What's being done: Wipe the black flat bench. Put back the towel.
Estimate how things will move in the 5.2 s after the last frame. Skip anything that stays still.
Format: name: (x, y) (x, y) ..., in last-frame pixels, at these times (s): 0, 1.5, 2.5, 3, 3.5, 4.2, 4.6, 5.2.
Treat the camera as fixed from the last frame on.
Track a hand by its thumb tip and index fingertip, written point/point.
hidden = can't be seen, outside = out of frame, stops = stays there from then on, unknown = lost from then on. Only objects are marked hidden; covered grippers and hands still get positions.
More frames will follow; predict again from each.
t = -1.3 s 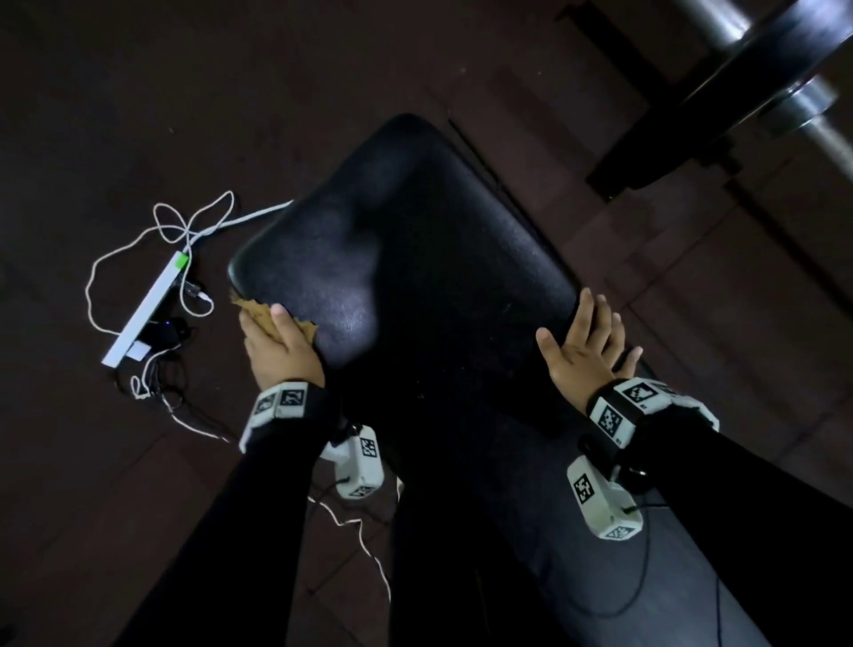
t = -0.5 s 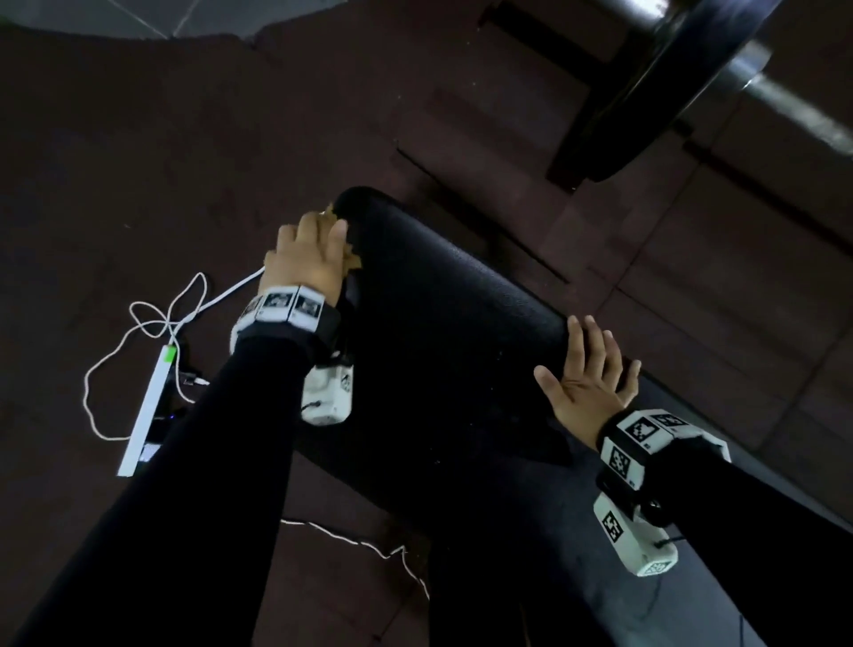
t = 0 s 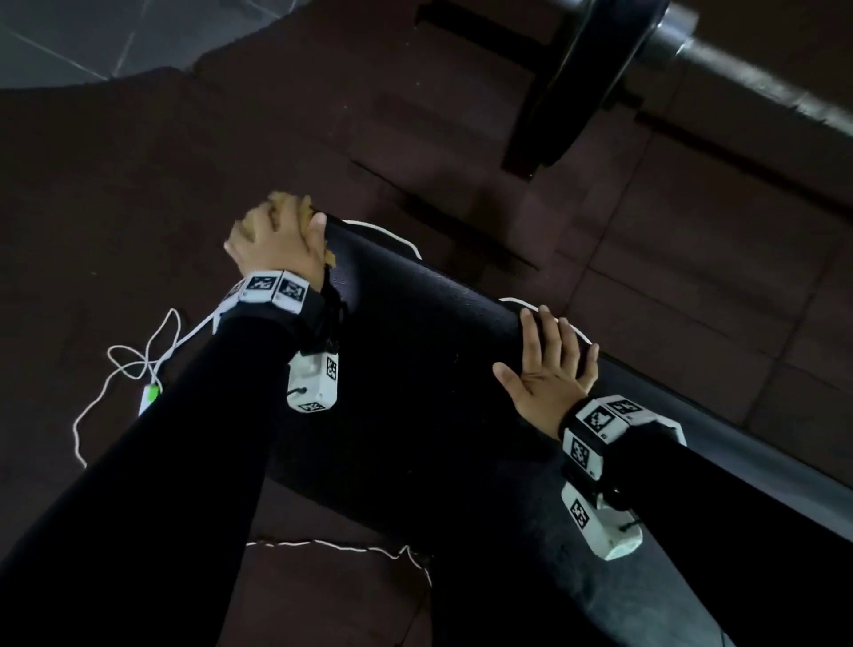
tan cloth towel: (296, 220) (574, 372) outside hidden hidden hidden hidden hidden
left hand: (317, 216)/(289, 199) (537, 398)/(532, 349) (751, 528)/(732, 462) unknown
right hand: (495, 361)/(525, 308) (566, 346)/(578, 303) outside unknown

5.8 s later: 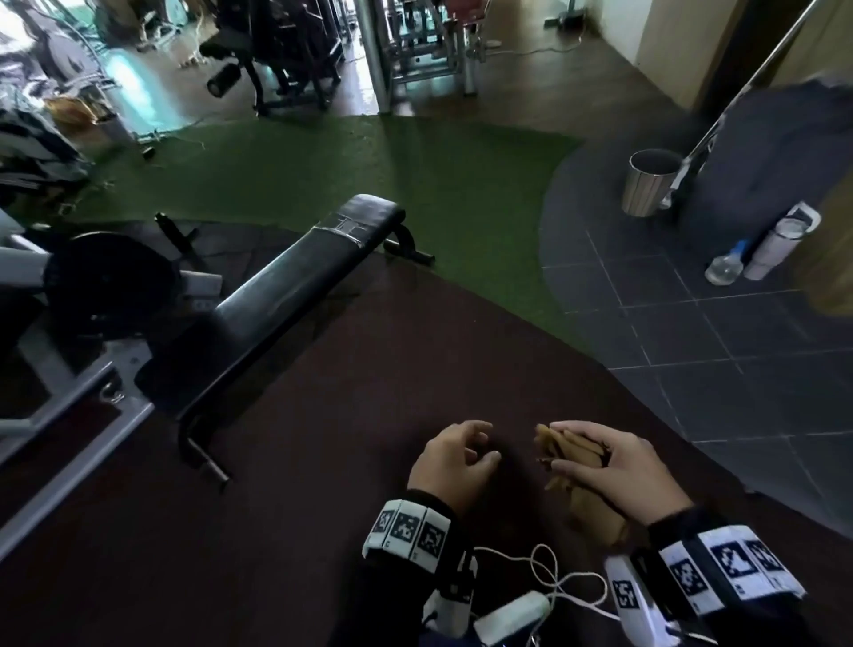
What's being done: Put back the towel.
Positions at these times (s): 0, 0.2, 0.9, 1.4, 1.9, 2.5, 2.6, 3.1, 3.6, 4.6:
tan cloth towel: (578, 483) (512, 388) (543, 252) (607, 167) (640, 111) (727, 70) (744, 63) (801, 45) (827, 19) outside
left hand: (500, 451)/(496, 425) (446, 368)/(448, 349) (494, 234)/(500, 226) (565, 163)/(570, 158) (604, 100)/(609, 100) (699, 62)/(703, 63) (718, 53)/(722, 54) (786, 39)/(796, 40) (827, 15)/(841, 12) outside
right hand: (554, 474)/(550, 434) (497, 386)/(496, 353) (532, 251)/(537, 228) (595, 170)/(600, 147) (631, 111)/(639, 98) (718, 71)/(726, 59) (736, 63)/(744, 53) (795, 44)/(812, 35) (828, 13)/(851, 8) outside

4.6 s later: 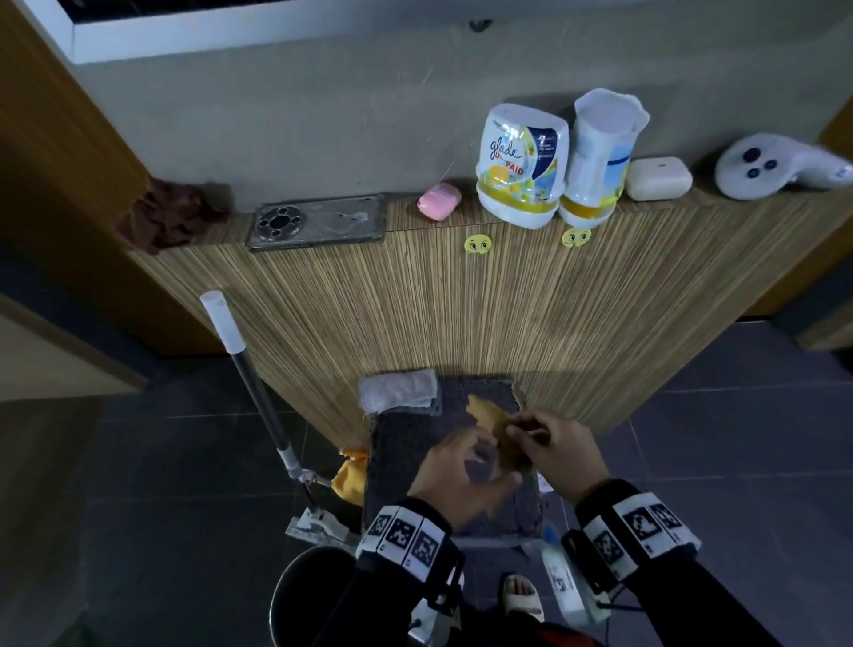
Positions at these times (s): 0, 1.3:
tan cloth towel: (498, 434) (486, 451)
left hand: (517, 476)/(497, 449) (436, 429)/(445, 427)
right hand: (510, 428)/(509, 422) (513, 438)/(511, 442)

